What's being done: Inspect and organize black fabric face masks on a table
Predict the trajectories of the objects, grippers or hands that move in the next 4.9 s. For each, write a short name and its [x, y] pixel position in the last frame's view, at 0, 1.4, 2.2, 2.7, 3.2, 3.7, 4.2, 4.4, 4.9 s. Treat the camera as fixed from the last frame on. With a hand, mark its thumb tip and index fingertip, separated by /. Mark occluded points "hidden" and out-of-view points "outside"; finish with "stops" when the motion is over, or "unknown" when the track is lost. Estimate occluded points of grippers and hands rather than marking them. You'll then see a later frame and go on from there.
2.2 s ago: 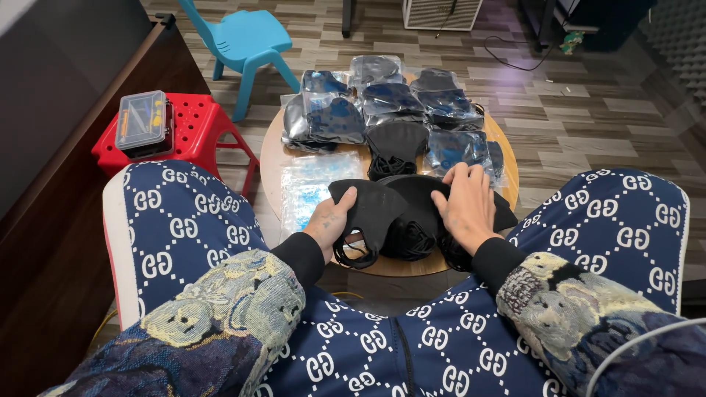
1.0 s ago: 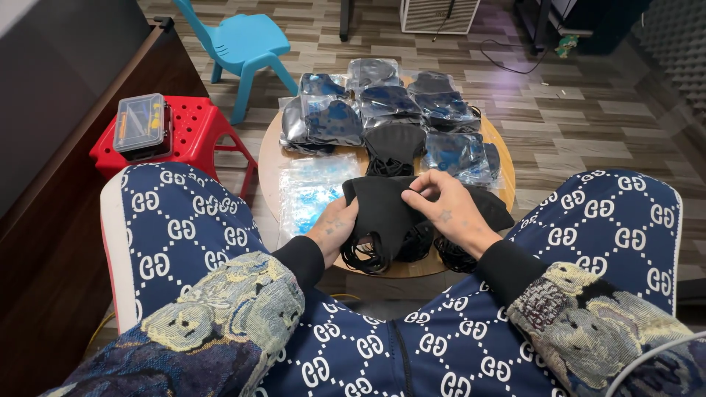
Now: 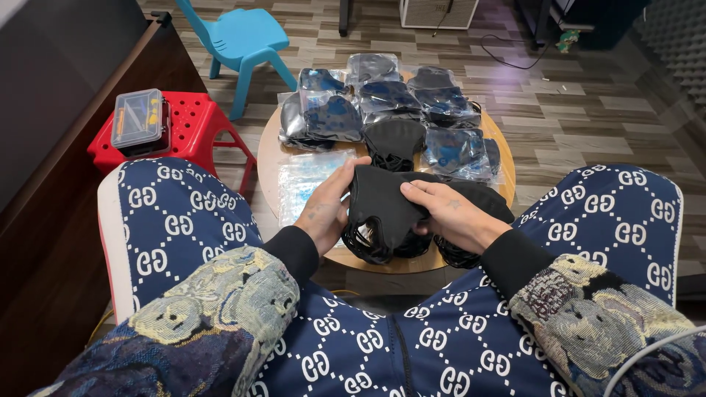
bunch of black fabric face masks: [382, 205] [365, 206] [349, 198] [370, 207] [381, 203] [385, 207] [384, 206] stops
left hand: [351, 160]/[368, 159] [362, 183]/[351, 191] [345, 178]/[337, 187] [360, 181]/[352, 187] [370, 167]/[375, 185] [372, 173]/[374, 187] [352, 157]/[371, 158] [349, 158]/[371, 161] [372, 185]/[370, 196]
right hand: [402, 187]/[396, 200] [427, 202]/[443, 179] [451, 172]/[448, 170] [405, 195]/[401, 187] [404, 186]/[409, 186] [401, 182]/[399, 190] [402, 182]/[393, 198] [402, 181]/[394, 195] [407, 177]/[409, 190]

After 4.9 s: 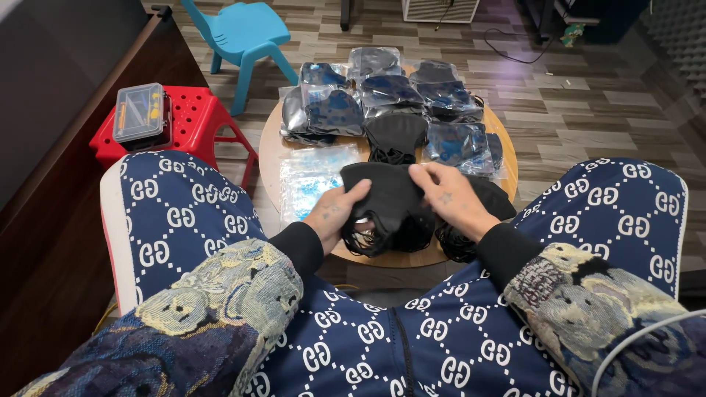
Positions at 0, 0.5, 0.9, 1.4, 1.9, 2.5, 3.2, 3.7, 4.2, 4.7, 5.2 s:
bunch of black fabric face masks: [382, 198] [364, 197] [363, 198] [353, 192] [377, 201] [383, 200] [389, 198] [394, 203] [397, 181] [405, 175] [404, 175]
clear plastic bag: [313, 180] [313, 180] [313, 180] [313, 180] [313, 180] [313, 180] [313, 180] [313, 180] [313, 180] [313, 180] [330, 197]
left hand: [374, 178]/[372, 190] [359, 175]/[347, 186] [359, 176]/[347, 187] [349, 172]/[340, 183] [370, 177]/[364, 189] [370, 159]/[384, 184] [354, 152]/[370, 151] [370, 164]/[378, 163] [374, 174]/[365, 173] [318, 192]/[300, 192] [307, 191]/[286, 183]
right hand: [410, 171]/[411, 184] [427, 198]/[442, 175] [437, 184]/[450, 178] [457, 160]/[453, 164] [408, 181]/[405, 181] [405, 182]/[414, 178] [406, 172]/[398, 187] [404, 173]/[403, 188] [399, 169]/[400, 169] [414, 166]/[416, 165] [410, 164]/[414, 162]

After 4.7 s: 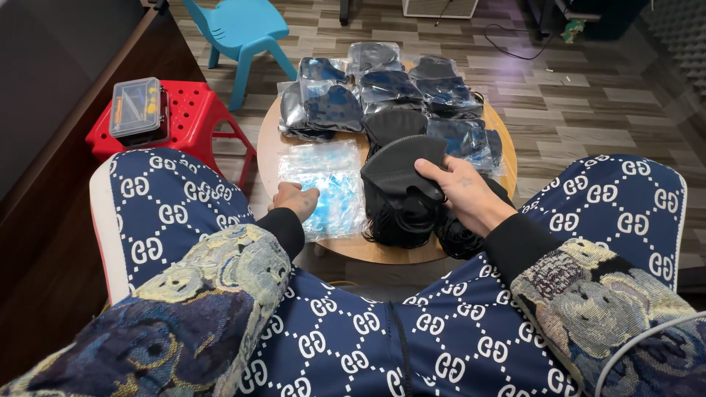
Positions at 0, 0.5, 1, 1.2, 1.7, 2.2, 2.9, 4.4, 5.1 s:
bunch of black fabric face masks: [403, 172] [402, 172] [403, 172] [410, 165] [417, 163] [411, 171] [395, 174] [386, 175] [376, 162]
clear plastic bag: [324, 194] [325, 194] [326, 193] [328, 187] [340, 186] [349, 199] [366, 199] [386, 171] [380, 160]
left hand: [316, 190]/[298, 189] [305, 188]/[284, 180] [327, 183]/[305, 182] [326, 171]/[316, 166] [354, 183]/[348, 171] [358, 195]/[361, 181] [371, 182]/[369, 173] [383, 177]/[372, 176] [379, 162]/[365, 165]
right hand: [412, 163]/[414, 162] [408, 161]/[412, 159] [409, 163]/[412, 158] [418, 155]/[420, 149] [427, 148]/[428, 139] [412, 162]/[406, 153] [398, 182]/[406, 181] [397, 169]/[403, 171] [412, 158]/[415, 171]

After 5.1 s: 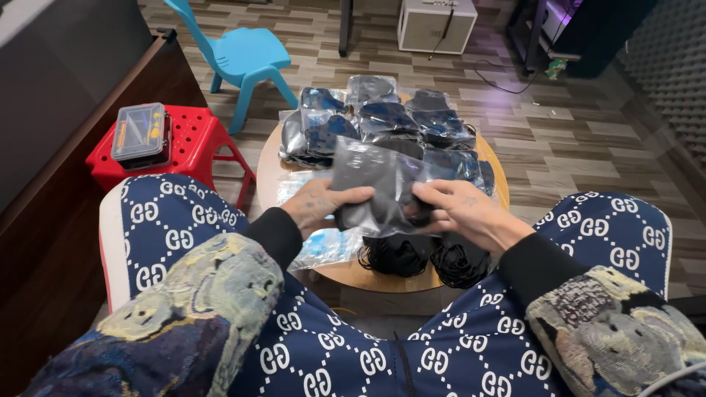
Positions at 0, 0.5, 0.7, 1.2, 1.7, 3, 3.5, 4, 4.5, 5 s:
bunch of black fabric face masks: [377, 191] [366, 181] [369, 182] [368, 179] [351, 159] [594, 121] hidden hidden hidden hidden
clear plastic bag: [382, 189] [370, 179] [372, 181] [371, 178] [351, 157] [584, 118] hidden hidden hidden hidden
left hand: [381, 191]/[367, 193] [369, 181]/[356, 188] [372, 184]/[359, 191] [370, 177]/[356, 184] [359, 165]/[343, 171] [385, 199]/[388, 193] [350, 182]/[345, 180] [352, 190]/[346, 189] stops
right hand: [412, 187]/[414, 199] [412, 177]/[410, 183] [402, 189]/[401, 194] [404, 190]/[410, 193] [417, 196]/[419, 206] [624, 154]/[620, 143] unknown

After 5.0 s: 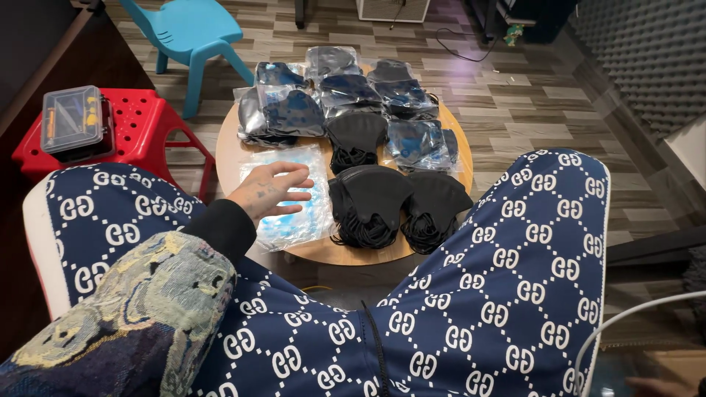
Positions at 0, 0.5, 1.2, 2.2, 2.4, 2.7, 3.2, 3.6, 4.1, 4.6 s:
second bunch of black fabric face masks: [373, 194] [373, 194] [373, 194] [373, 187] [379, 175] [349, 194] [316, 200] [319, 202] [316, 200] [333, 200]
left hand: [309, 172]/[306, 171] [303, 171]/[296, 183] [275, 153]/[282, 191] [293, 171]/[280, 198] [318, 173]/[301, 195] [346, 170]/[338, 178] [312, 176]/[307, 189] [317, 179]/[309, 192] [311, 177]/[304, 191] [324, 173]/[320, 188]

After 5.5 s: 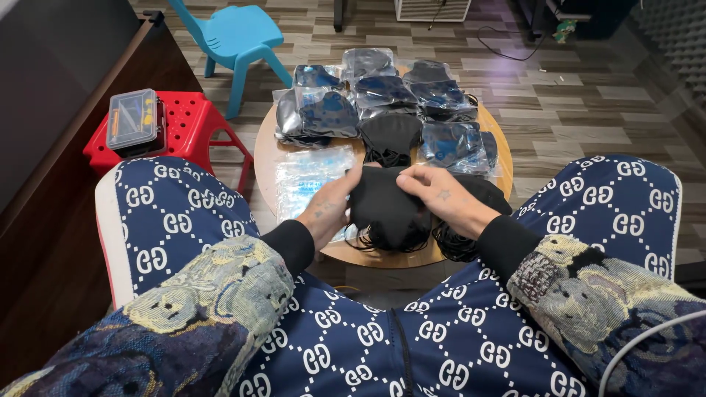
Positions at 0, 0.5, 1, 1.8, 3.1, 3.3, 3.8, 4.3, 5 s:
second bunch of black fabric face masks: [385, 200] [390, 200] [374, 200] [356, 201] [376, 205] [381, 206] [382, 202] [382, 198] [359, 200]
left hand: [363, 161]/[369, 170] [357, 160]/[363, 156] [365, 179]/[363, 193] [349, 178]/[344, 191] [370, 178]/[370, 193] [375, 177]/[377, 196] [371, 168]/[370, 185] [351, 156]/[363, 153] [358, 177]/[354, 192]
right hand: [397, 180]/[395, 182] [404, 175]/[397, 181] [401, 175]/[399, 179] [422, 191]/[436, 171] [403, 188]/[401, 182] [400, 188]/[401, 183] [396, 182]/[396, 186] [399, 175]/[392, 188] [403, 182]/[403, 184]

